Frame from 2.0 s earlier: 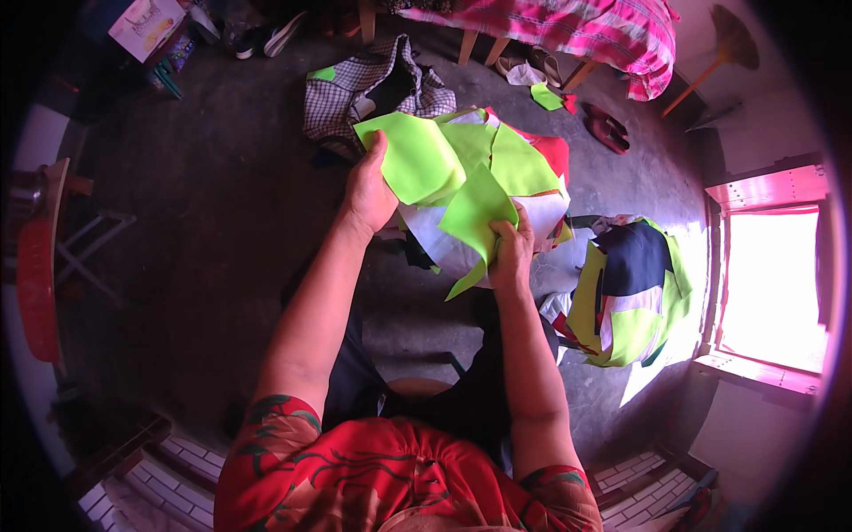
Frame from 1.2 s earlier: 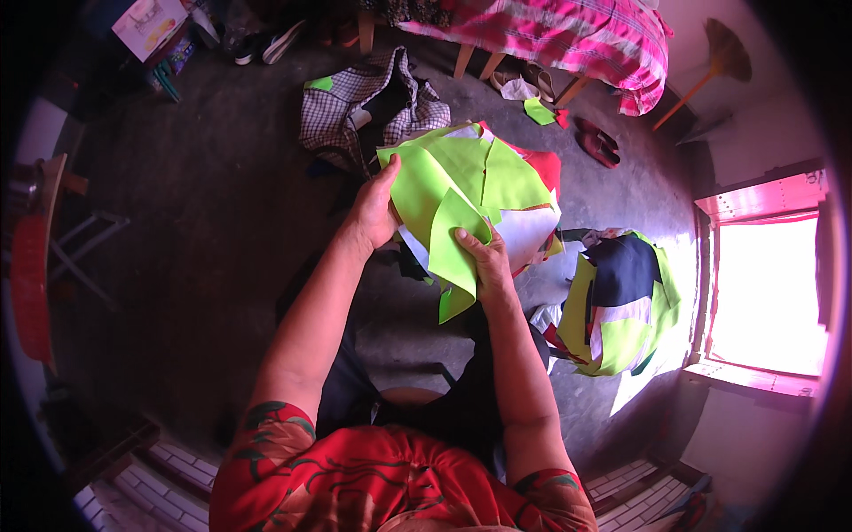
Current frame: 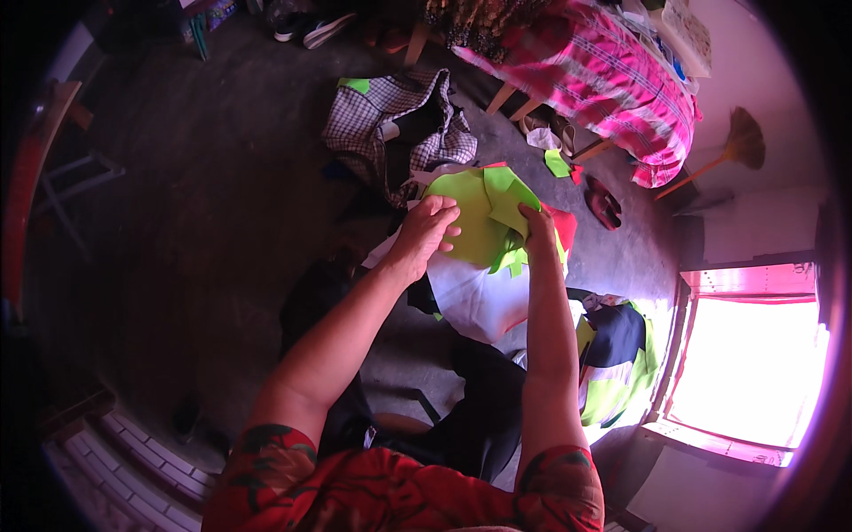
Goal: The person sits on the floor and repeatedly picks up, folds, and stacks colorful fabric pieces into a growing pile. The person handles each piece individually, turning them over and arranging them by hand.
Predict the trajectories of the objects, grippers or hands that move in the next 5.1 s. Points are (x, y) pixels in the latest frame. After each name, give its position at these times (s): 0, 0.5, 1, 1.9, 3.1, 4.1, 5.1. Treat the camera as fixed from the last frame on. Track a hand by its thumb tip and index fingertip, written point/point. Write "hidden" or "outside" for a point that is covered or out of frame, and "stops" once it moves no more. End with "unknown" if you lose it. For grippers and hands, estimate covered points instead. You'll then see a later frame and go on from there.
neon green fabric piece: (513, 213) (517, 215) (532, 233) (487, 282) (478, 274) (465, 252) (461, 246)
left hand: (458, 208)/(454, 207) (460, 207)/(456, 206) (458, 206)/(456, 206) (487, 263)/(488, 258) (469, 258)/(478, 242) (470, 234)/(471, 223) (463, 225)/(466, 217)
right hand: (523, 200)/(518, 196) (520, 207)/(525, 191) (547, 217)/(544, 212) (504, 275)/(497, 259) (489, 281)/(495, 259) (494, 277)/(509, 258) (521, 263)/(525, 256)

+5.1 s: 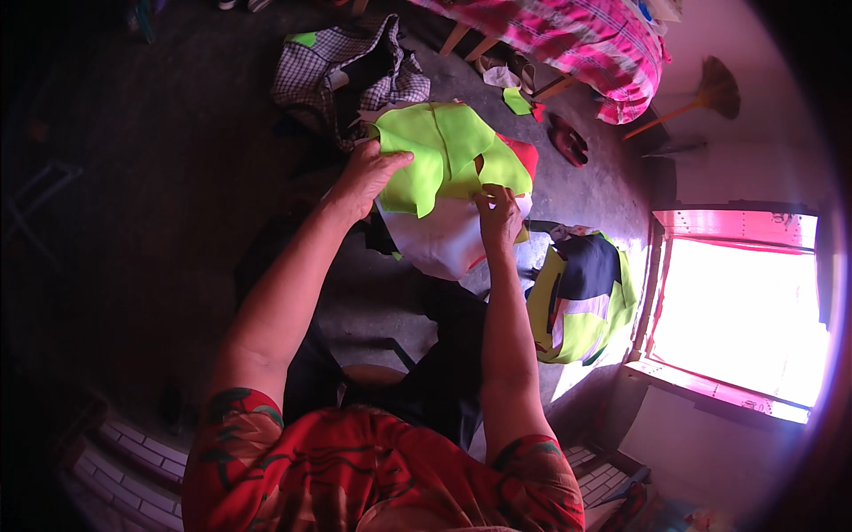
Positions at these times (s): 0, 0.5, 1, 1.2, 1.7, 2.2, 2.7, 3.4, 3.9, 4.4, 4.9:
neon green fabric piece: (411, 178) (411, 179) (411, 179) (412, 179) (435, 194) (538, 161) (509, 189) (501, 187) (503, 194) stops
left hand: (412, 156)/(416, 149) (412, 158)/(416, 149) (411, 157)/(415, 150) (412, 157)/(415, 149) (436, 170)/(446, 153) (438, 169)/(438, 168) (441, 171)/(440, 170) (421, 165)/(424, 166) stops
right hand: (482, 197)/(485, 189) (486, 195)/(483, 190) (486, 192)/(490, 192) (484, 194)/(487, 192) (482, 194)/(445, 182) (533, 181)/(542, 169) (506, 205)/(513, 197) (460, 207)/(488, 185) (529, 269)/(560, 247) (553, 329)/(580, 328) (564, 331)/(580, 324)

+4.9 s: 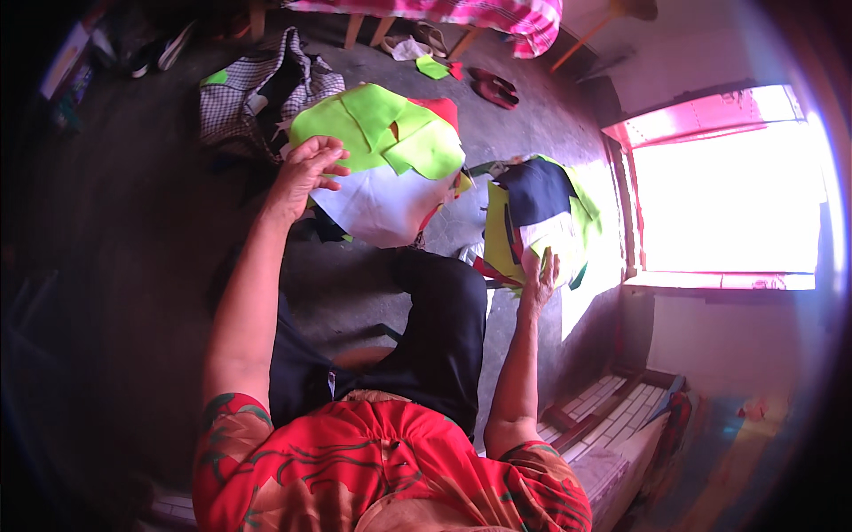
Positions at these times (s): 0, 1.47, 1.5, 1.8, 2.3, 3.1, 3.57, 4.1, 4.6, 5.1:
neon green fabric piece: (551, 253) (548, 257) (548, 257) (551, 254) (555, 250) (566, 243) (464, 199) (363, 202) (351, 190) (403, 71)
left hand: (337, 148)/(340, 148) (332, 146)/(337, 149) (332, 146)/(337, 149) (330, 148)/(335, 147) (331, 148)/(337, 148) (329, 147)/(334, 147) (362, 167)/(362, 163) (365, 182)/(368, 169) (339, 158)/(338, 156) (326, 153)/(316, 148)
right hand: (535, 260)/(550, 249) (529, 258)/(551, 252) (528, 259)/(551, 252) (530, 257)/(551, 251) (545, 258)/(547, 254) (568, 261)/(560, 257) (513, 199)/(494, 182) (409, 188)/(381, 184) (377, 205)/(373, 182) (420, 90)/(420, 70)

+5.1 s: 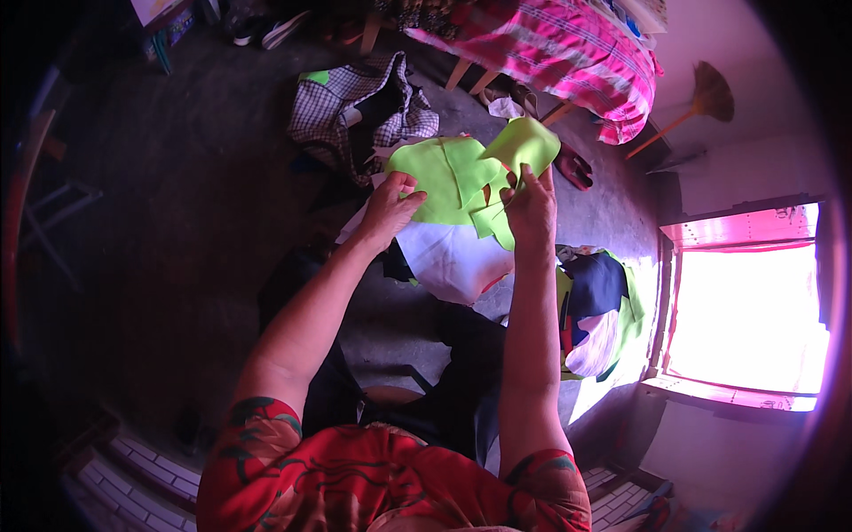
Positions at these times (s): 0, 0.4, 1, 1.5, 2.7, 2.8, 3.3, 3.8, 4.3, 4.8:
neon green fabric piece: (522, 146) (479, 186) (487, 187) stops
neon green fabric piece with pointed ends: (631, 309) (631, 309) (631, 309) (631, 309) (632, 296) (632, 296) (630, 292) (632, 291) (657, 304) (490, 270)
left hand: (423, 196)/(413, 187) (423, 196)/(417, 188) (422, 191)/(418, 188) (420, 195)/(415, 191) (426, 205)/(421, 203) (426, 205)/(421, 203) (424, 202)/(419, 202) (428, 205)/(422, 204) (427, 204)/(423, 202) (466, 247)/(475, 218)
right hand: (529, 167)/(533, 147) (484, 214)/(501, 199) (535, 338)/(543, 322) (615, 353)/(633, 349) (620, 308)/(629, 301) (620, 308)/(627, 303) (618, 305)/(623, 304) (632, 309)/(633, 310) (683, 308)/(679, 306) (539, 237)/(521, 228)

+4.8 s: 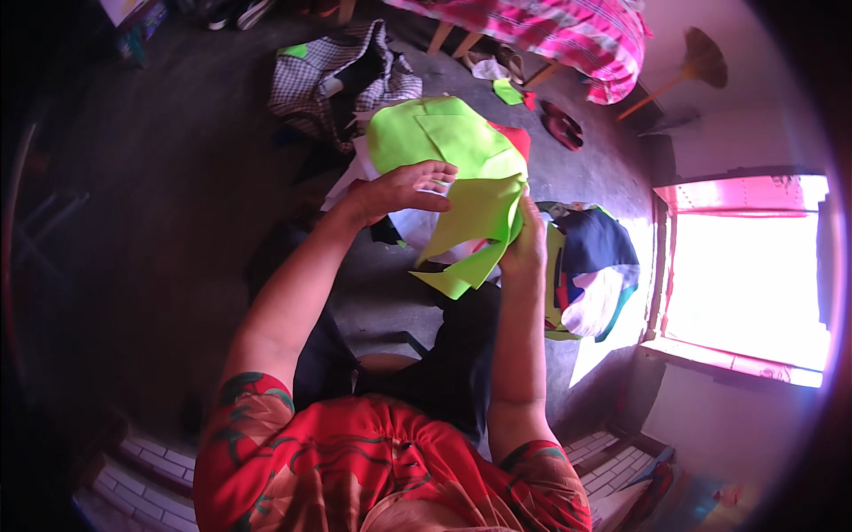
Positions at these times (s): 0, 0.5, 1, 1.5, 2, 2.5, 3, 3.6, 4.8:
neon green fabric piece with pointed ends: (477, 226) (463, 224) (436, 215) (433, 160) (402, 156) (396, 157) (401, 164) (401, 169) (458, 190)
left hand: (449, 203)/(458, 174) (436, 195)/(435, 182) (414, 176)/(417, 144) (368, 131)/(351, 117) (352, 125)/(335, 116) (360, 125)/(349, 117) (364, 125)/(353, 117) (366, 124)/(361, 118) (434, 173)/(432, 165)
right hand: (525, 190)/(505, 181) (498, 190)/(480, 187) (440, 201)/(437, 189) (439, 134)/(438, 122) (417, 142)/(427, 132) (416, 141)/(429, 116) (427, 146)/(431, 133) (429, 156)/(430, 143) (488, 184)/(478, 165)

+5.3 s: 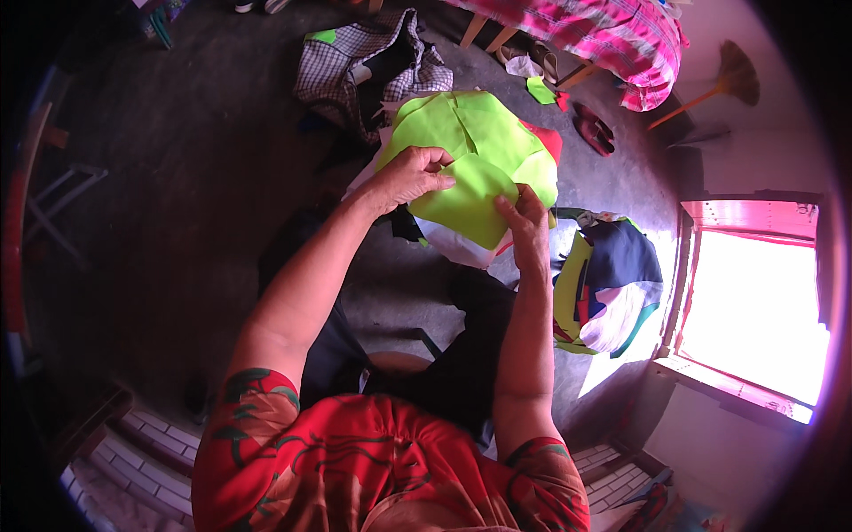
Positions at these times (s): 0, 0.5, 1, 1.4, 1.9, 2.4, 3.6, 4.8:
neon green fabric piece with pointed ends: (466, 199) (462, 197) (440, 218) (447, 226) (464, 209) (430, 205) (448, 211) (441, 205)
left hand: (454, 185)/(457, 174) (430, 170)/(441, 167) (412, 180)/(419, 169) (426, 201)/(433, 181) (457, 187)/(454, 201) (439, 208)/(467, 189) (407, 171)/(417, 162) (394, 164)/(405, 149)
right hand: (500, 196)/(500, 187) (500, 211)/(492, 207) (470, 221)/(462, 216) (481, 217)/(473, 210) (489, 204)/(496, 195) (485, 205)/(493, 166) (487, 206)/(497, 206) (475, 201)/(475, 193)

